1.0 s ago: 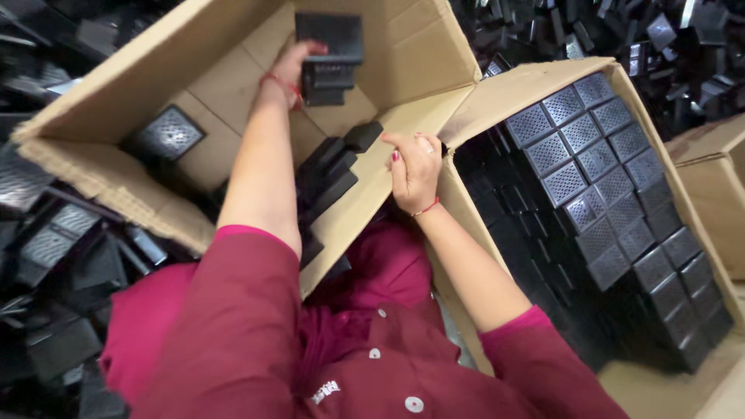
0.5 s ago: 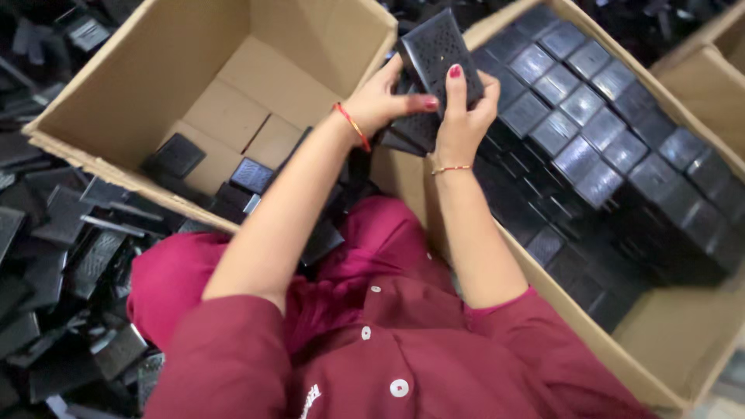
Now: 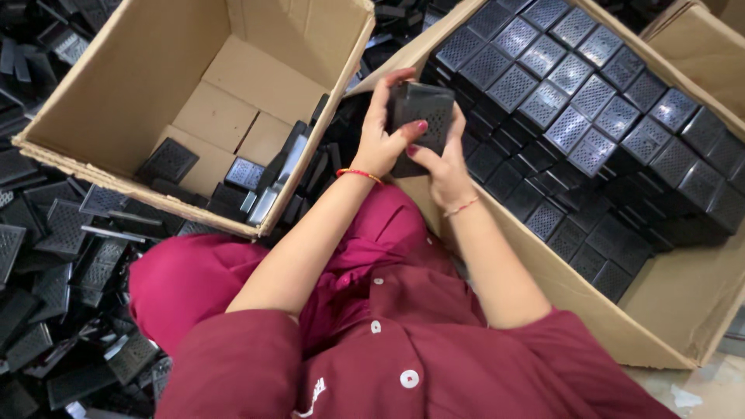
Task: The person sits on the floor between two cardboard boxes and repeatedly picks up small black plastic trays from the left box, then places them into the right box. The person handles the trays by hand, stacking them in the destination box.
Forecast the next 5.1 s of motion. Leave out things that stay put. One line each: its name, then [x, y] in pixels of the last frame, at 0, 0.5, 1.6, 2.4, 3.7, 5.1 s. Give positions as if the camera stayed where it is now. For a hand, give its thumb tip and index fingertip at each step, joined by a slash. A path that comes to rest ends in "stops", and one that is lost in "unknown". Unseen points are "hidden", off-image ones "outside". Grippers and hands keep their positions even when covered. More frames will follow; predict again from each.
open cardboard box with loose trays: [204, 116] hidden [212, 145] [269, 117] stops
stack of black plastic trays: [419, 122] [393, 213] [387, 213] [616, 224] [615, 190] hidden
stack of black plastic trays: hidden hidden [284, 110] [257, 62] [516, 205] [612, 181]
right hand: [417, 150]/[441, 105] [402, 238]/[398, 187] [401, 241]/[395, 187] [615, 216]/[613, 211] [522, 241]/[524, 222] [613, 209]/[624, 189]

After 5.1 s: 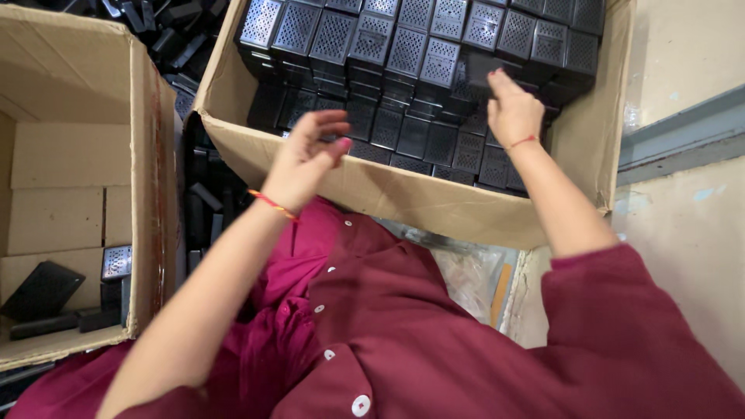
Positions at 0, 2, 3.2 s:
left hand: [343, 148]/[340, 117] [13, 174]/[27, 169] unknown
right hand: [492, 99]/[490, 76] [38, 188]/[63, 186] [130, 236]/[108, 227]

